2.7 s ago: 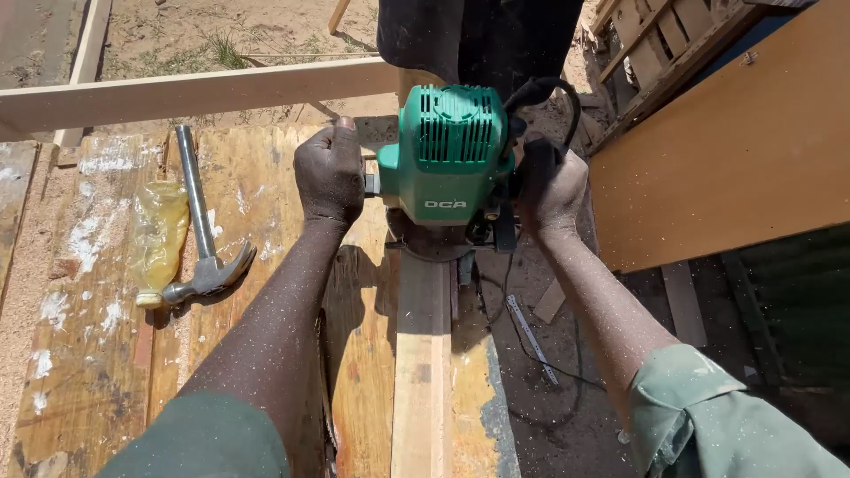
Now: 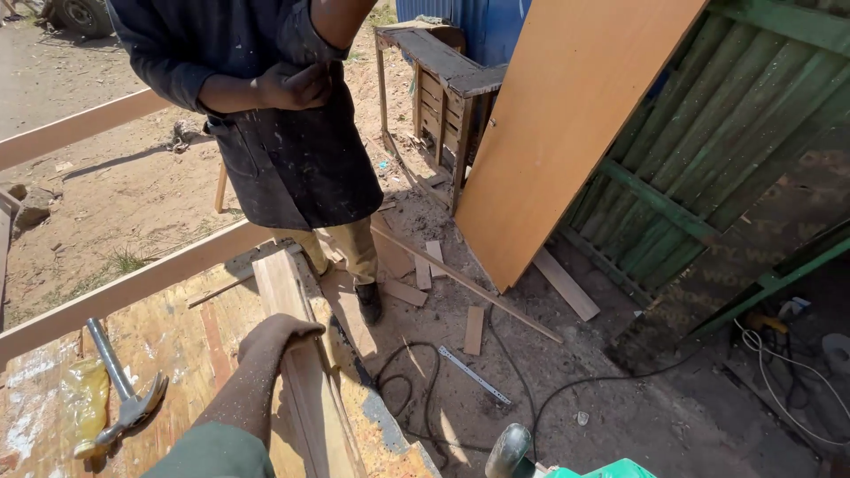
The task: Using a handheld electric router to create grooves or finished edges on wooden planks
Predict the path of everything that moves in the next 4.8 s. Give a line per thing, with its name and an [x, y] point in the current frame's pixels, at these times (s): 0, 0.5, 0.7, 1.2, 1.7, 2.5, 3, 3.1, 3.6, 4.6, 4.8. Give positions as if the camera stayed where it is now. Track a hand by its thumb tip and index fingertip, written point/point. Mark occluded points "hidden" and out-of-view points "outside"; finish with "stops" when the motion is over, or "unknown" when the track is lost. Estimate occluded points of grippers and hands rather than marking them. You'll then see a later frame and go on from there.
green electric router: hidden hidden hidden outside [318, 452] [324, 442] [333, 456] outside [341, 451] outside [329, 442]
short wooden beam with a slot: [308, 378] [304, 370] [301, 362] [285, 379] stops
left hand: [329, 330]/[287, 332] [317, 342]/[267, 329] [311, 325]/[264, 317] outside [202, 475]/outside [217, 460]/outside outside [229, 474]/outside [232, 470]/outside outside [228, 456]/outside

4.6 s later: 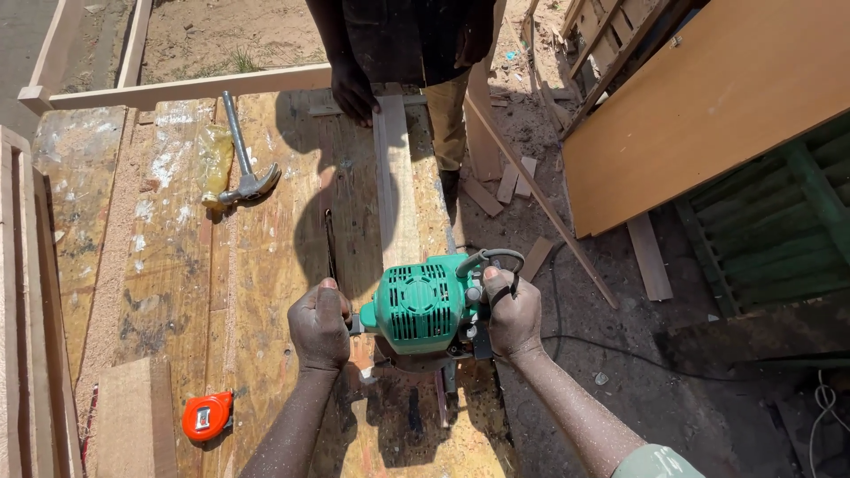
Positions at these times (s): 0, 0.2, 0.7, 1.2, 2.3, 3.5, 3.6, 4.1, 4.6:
green electric router: [418, 312] [417, 274] [405, 173] [402, 87] [406, 62] [408, 372] [408, 386] [391, 280] [376, 149]
left hand: [323, 277]/[346, 311] [328, 246]/[346, 280] [326, 154]/[342, 181] [331, 68]/[342, 90] [330, 33]/[340, 55] [299, 338]/[311, 379] [298, 344]/[313, 386] [292, 251]/[309, 288] [301, 124]/[318, 153]
right hand: [488, 272]/[482, 305] [478, 231]/[472, 265] [464, 143]/[465, 172] [456, 69]/[457, 91] [471, 56]/[469, 68] [483, 327]/[479, 363] [485, 337]/[484, 373] [456, 238]/[448, 269] [432, 114]/[432, 144]

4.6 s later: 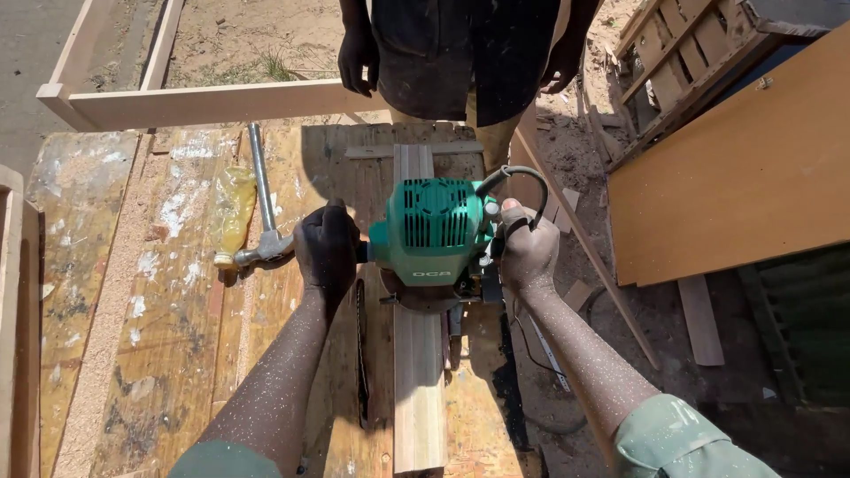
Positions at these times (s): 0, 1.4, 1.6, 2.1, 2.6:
green electric router: [433, 236] [453, 461] outside outside outside
left hand: [343, 202]/[360, 237] [320, 414]/[337, 467] outside outside outside
right hand: [508, 197]/[502, 233] [534, 410]/[542, 452] outside outside outside

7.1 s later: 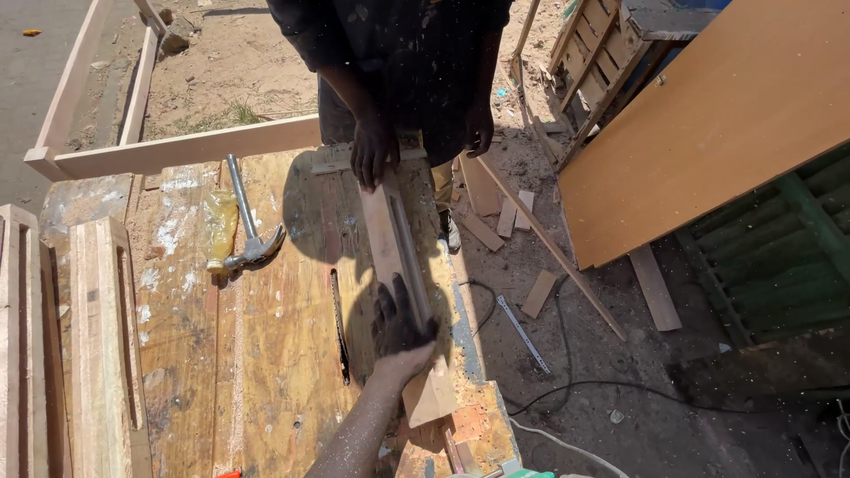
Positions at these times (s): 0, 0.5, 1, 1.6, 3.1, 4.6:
green electric router: hidden hidden [528, 445] [438, 392] [404, 266] [393, 140]
short wooden beam with a slot: [404, 292] [402, 277] [387, 275] stops
left hand: [435, 320]/[393, 278] [436, 290]/[404, 259] [394, 464]/[438, 427] [329, 363]/[350, 402] [323, 243]/[342, 274] [320, 124]/[323, 148]

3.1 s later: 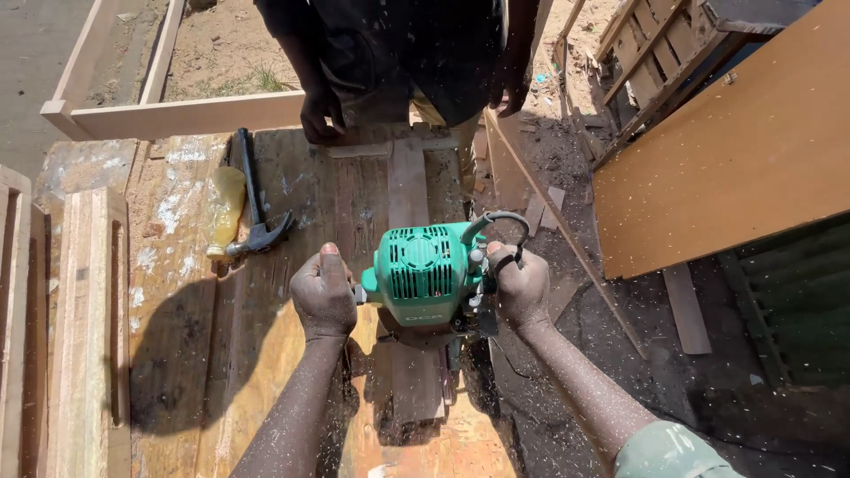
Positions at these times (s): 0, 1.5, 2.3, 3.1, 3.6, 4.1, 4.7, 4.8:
green electric router: [421, 279] [422, 124] [413, 370] [417, 410] [411, 466] outside [403, 301] [406, 222]
short wooden beam with a slot: [412, 223] [412, 223] [391, 267] [364, 411] stops
left hand: [329, 244]/[349, 281] [341, 97]/[343, 126] [363, 431]/[368, 418] [299, 361]/[327, 402] [285, 410]/[307, 465] [299, 413]/[320, 456] [307, 267]/[329, 305] [315, 189]/[334, 222]
right hand: [493, 245]/[496, 277] [479, 104]/[485, 127] [489, 335]/[502, 375] [499, 367]/[503, 403] [505, 419]/[527, 461] [503, 421]/[506, 458] [490, 264]/[492, 294] [470, 195]/[469, 223]

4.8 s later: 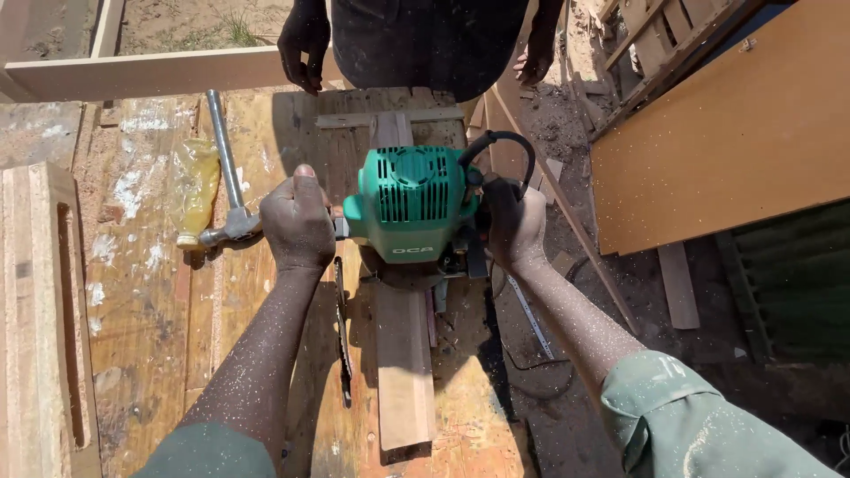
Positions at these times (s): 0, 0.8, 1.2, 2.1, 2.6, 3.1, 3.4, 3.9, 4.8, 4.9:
green electric router: [412, 208] [401, 98] [407, 292] hidden hidden outside outside [478, 470] [471, 450] outside
left hand: [302, 169]/[326, 208] [299, 54]/[318, 91] [282, 248]/[308, 299] unknown
right hand: [486, 176]/[484, 208] [462, 69]/[460, 109] [493, 257]/[504, 291] unknown

